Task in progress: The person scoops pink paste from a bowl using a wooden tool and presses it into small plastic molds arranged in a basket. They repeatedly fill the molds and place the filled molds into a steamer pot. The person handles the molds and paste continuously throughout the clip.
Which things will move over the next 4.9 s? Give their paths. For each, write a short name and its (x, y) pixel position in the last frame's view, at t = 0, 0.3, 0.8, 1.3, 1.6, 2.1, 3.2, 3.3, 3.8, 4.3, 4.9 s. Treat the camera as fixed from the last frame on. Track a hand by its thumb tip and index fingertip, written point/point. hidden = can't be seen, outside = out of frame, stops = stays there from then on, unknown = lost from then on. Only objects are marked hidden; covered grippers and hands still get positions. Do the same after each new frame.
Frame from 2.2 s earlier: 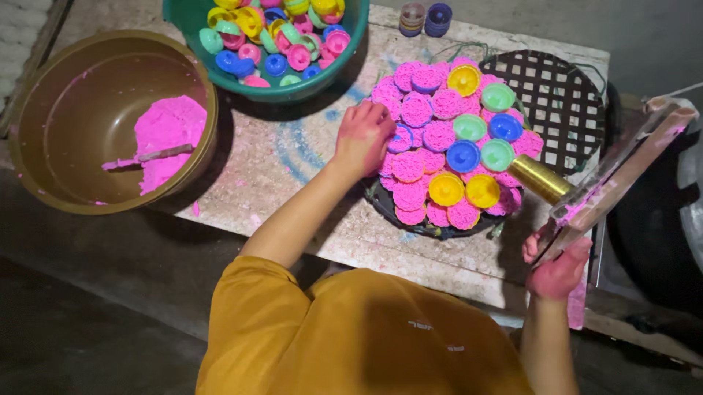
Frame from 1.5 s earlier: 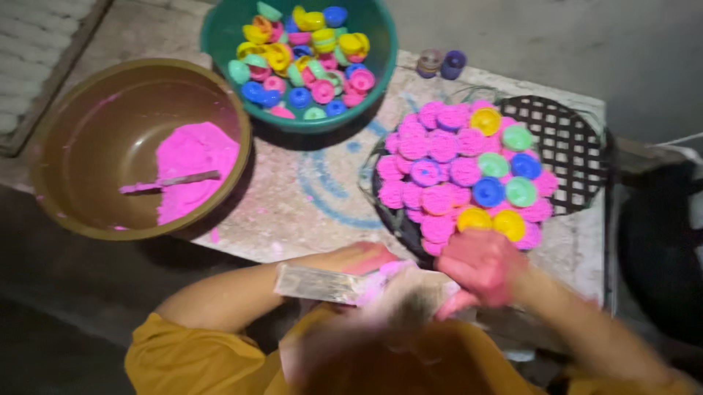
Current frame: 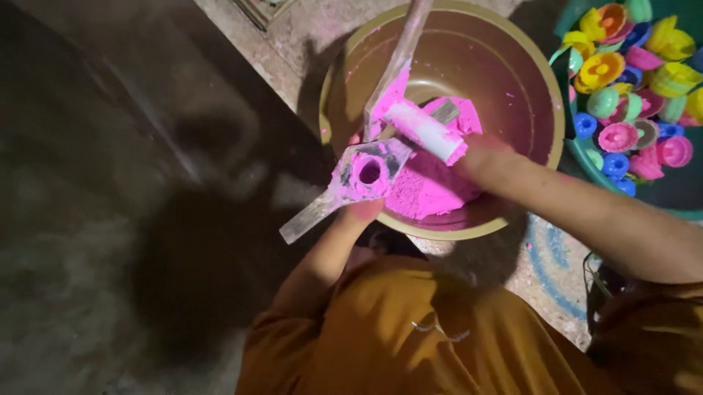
wooden dough press with brass barrel: (379, 148) (389, 151) (390, 122) (430, 153) (406, 145) (381, 124) (426, 127) (415, 130) (343, 78) (630, 294) (671, 384)
small wooden spatula: (442, 114) (442, 114) (498, 215) (471, 159) (464, 174) (470, 157) (459, 147) (447, 139) (441, 151) (415, 141) (415, 141)
left hand: (383, 165)/(374, 141) (359, 149)/(376, 135) (401, 134)/(387, 110) (440, 155)/(439, 132) (419, 160)/(416, 138) (397, 135)/(383, 106) (420, 131)/(406, 80) (429, 142)/(418, 90) (362, 121)/(361, 110) (519, 290)/(548, 254) outside
right hand: (451, 162)/(452, 149) (447, 188)/(455, 176) (539, 228)/(535, 223) (502, 177)/(482, 157) (550, 216)/(514, 174) (537, 204)/(525, 173) (486, 157)/(489, 159) (472, 163)/(460, 148) (502, 185)/(483, 142) outside outside

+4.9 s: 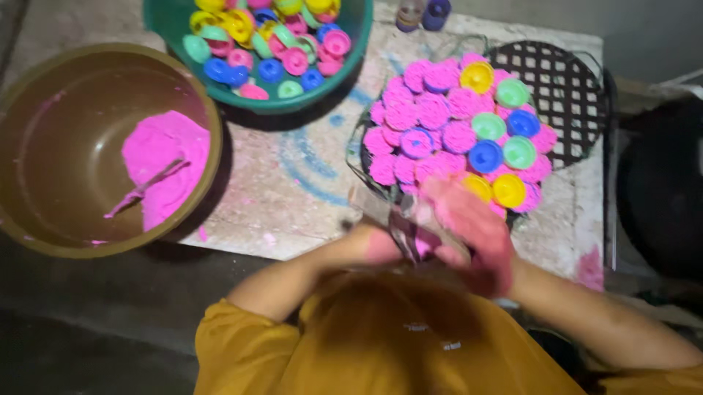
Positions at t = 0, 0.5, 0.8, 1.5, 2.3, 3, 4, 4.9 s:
wooden dough press with brass barrel: (415, 228) (483, 170) (486, 124) (479, 106) (500, 115) (625, 204) (623, 218) (454, 116)
black steamer basket of filled molds: (456, 140) (456, 140) (456, 140) (456, 140) (456, 140) (474, 149) (479, 141) (475, 111)
left hand: (429, 273)/(448, 224) (380, 93)/(455, 50) (406, 51)/(429, 34) (404, 34)/(424, 28) (437, 112)/(436, 98) (413, 214)/(386, 188) (397, 117)/(402, 99) (367, 67)/(383, 71)
right hand: (439, 264)/(451, 198) (544, 191)/(504, 210) (551, 139)/(519, 169) (528, 128)/(514, 168) (544, 146)/(512, 166) (648, 258)/(578, 213) (646, 269)/(576, 228) (489, 124)/(514, 165)

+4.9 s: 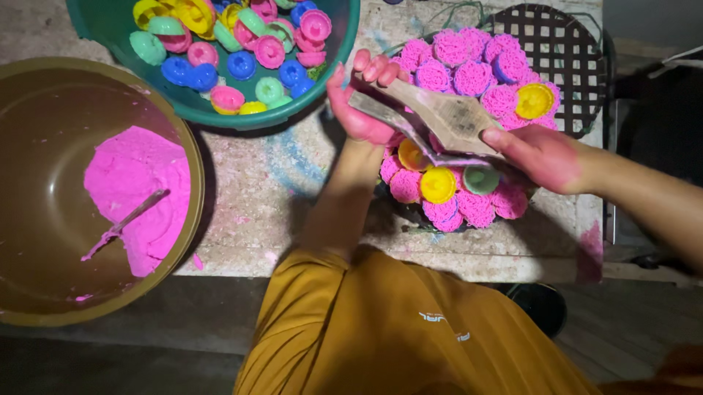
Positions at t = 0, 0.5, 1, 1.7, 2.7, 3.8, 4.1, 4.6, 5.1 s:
wooden dough press with brass barrel: (445, 126) (438, 125) (443, 121) (453, 111) (549, 98) (278, 89) (143, 254) (176, 290) outside
left hand: (336, 68)/(356, 73) (331, 61)/(352, 70) (339, 53)/(358, 62) (356, 45)/(402, 52) (211, 107)/(246, 76) outside (183, 274)/(156, 202) (171, 293)/(169, 231) (102, 271)/(85, 230)
right hand: (486, 136)/(512, 176) (477, 134)/(498, 172) (482, 125)/(501, 163) (502, 127)/(503, 150) (576, 153)/(519, 151) (309, 139)/(299, 133) (174, 268)/(134, 215) (168, 257)/(203, 233) outside

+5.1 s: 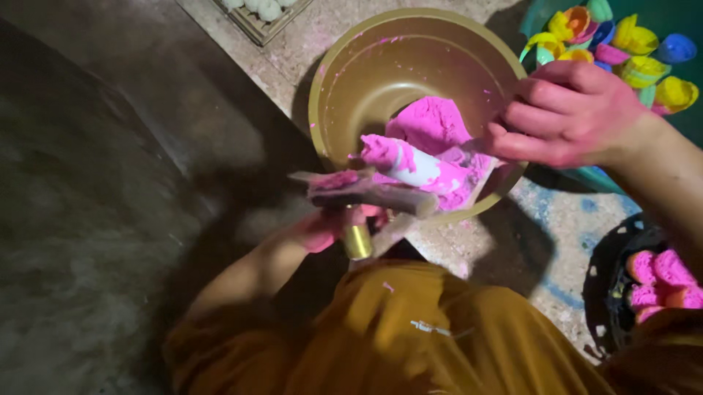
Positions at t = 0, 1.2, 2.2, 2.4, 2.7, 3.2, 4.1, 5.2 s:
wooden dough press with brass barrel: (395, 184) (353, 121) (403, 159) (413, 160) (384, 155) (364, 120) (388, 128) (370, 133)
small wooden spatula: hidden hidden (482, 176) (470, 178) (449, 181) (462, 148) (467, 179) (456, 180)
left hand: (377, 258)/(395, 225) (373, 140)/(341, 113) (409, 188)/(402, 126) (419, 177)/(423, 133) (401, 167)/(397, 124) (385, 145)/(358, 95) (400, 140)/(376, 88) (386, 152)/(384, 135)
right hand: (508, 125)/(505, 128) (404, 132)/(406, 128) (525, 193)/(510, 169) (458, 194)/(441, 172) (531, 212)/(494, 167) (519, 195)/(495, 155) (483, 194)/(473, 176) (498, 208)/(489, 176)

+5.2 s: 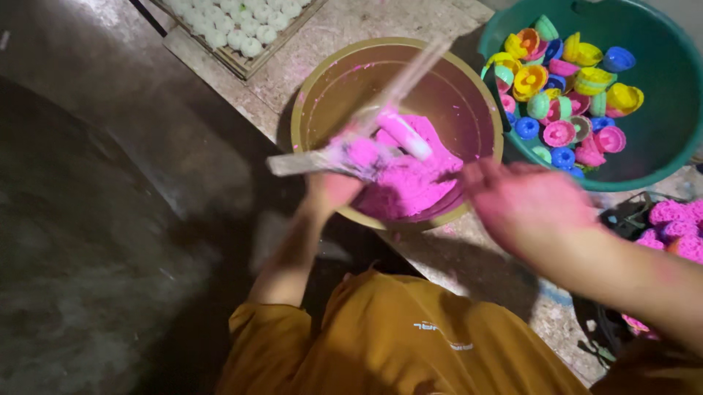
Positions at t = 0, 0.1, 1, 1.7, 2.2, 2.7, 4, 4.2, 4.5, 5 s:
wooden dough press with brass barrel: (357, 146) (345, 137) (332, 94) (562, 374) outside outside outside outside outside outside
small wooden spatula: (442, 177) (436, 154) (436, 185) (391, 184) stops
left hand: (375, 162)/(371, 147) (372, 151)/(350, 120) (351, 129)/(348, 123) (535, 388)/(549, 374) outside outside outside outside outside (665, 303)/(667, 336)
right hand: (481, 195)/(469, 168) (476, 180)/(456, 151) (447, 197)/(440, 162) outside outside outside outside outside outside outside

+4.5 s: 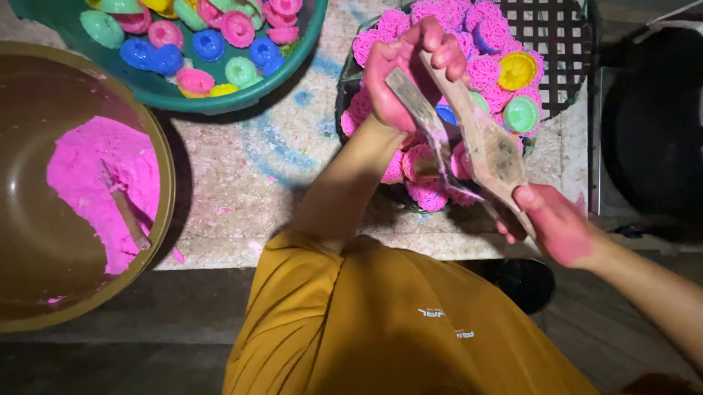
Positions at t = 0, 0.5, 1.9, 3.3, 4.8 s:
wooden dough press with brass barrel: (470, 154) (483, 145) (500, 128) (522, 117) outside
left hand: (396, 42)/(427, 45) (417, 96)/(443, 116) (432, 4)/(451, 28) (472, 23)/(506, 43) (237, 381)/(254, 352)
right hand: (525, 186)/(500, 213) (537, 189)/(500, 193) (548, 157)/(537, 185) (581, 149)/(555, 175) outside/(325, 353)

